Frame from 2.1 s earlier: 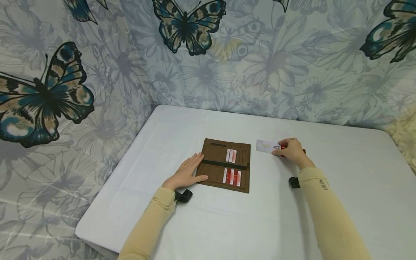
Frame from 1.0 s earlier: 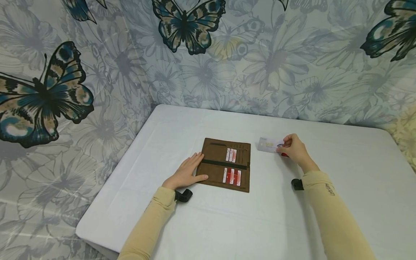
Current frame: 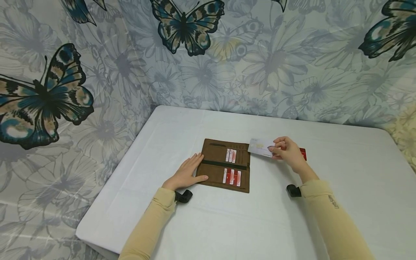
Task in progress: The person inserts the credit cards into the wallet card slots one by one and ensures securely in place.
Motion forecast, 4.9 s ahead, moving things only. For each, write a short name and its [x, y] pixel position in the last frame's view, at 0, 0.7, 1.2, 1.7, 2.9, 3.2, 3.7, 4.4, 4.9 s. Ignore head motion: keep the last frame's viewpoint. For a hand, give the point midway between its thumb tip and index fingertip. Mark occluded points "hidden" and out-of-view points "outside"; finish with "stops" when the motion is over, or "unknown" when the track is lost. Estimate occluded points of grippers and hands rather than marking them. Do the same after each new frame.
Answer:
white credit card: [261, 147] [251, 151] [249, 155] [248, 158] [245, 158] [244, 158] [243, 158] stops
right hand: [278, 145] [266, 150] [264, 153] [263, 156] [258, 155] [257, 156] [260, 157] [260, 159] [255, 158]

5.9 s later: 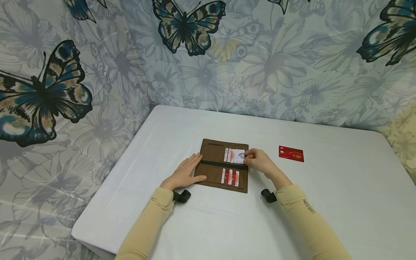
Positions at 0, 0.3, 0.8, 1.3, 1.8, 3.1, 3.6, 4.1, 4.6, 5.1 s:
right hand: [251, 158] [249, 159] [246, 160] [246, 161] [246, 161] [243, 164] [243, 165] [243, 164] [247, 163] [267, 159]

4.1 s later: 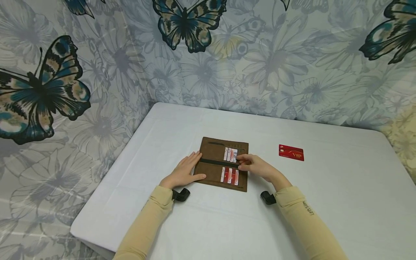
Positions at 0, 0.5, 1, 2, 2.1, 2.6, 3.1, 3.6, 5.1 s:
red VIP card: [291, 152] [291, 152] [291, 152] [291, 152] [291, 152] [291, 152] [291, 152] [292, 152] [275, 154]
right hand: [243, 163] [247, 162] [267, 158] [303, 149] [304, 150] [305, 151] [304, 153] [306, 154] [292, 151]

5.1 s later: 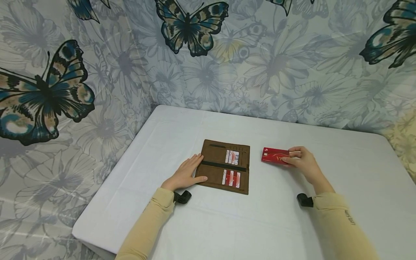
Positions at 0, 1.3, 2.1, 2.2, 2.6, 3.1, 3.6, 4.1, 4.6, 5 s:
red VIP card: [276, 157] [252, 154] [252, 158] [252, 158] [251, 160] [250, 161] [249, 160] stops
right hand: [293, 153] [268, 152] [267, 157] [267, 157] [267, 158] [266, 160] [263, 159] [259, 157] [257, 157] [260, 158]

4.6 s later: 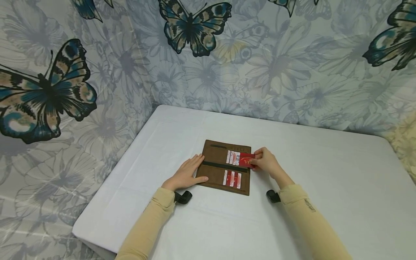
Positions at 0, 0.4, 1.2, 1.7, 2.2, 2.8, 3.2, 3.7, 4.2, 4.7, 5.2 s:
right hand: [258, 158] [262, 159] [259, 166] [258, 165] [256, 164] [254, 164] [253, 164] [253, 165] [251, 166] stops

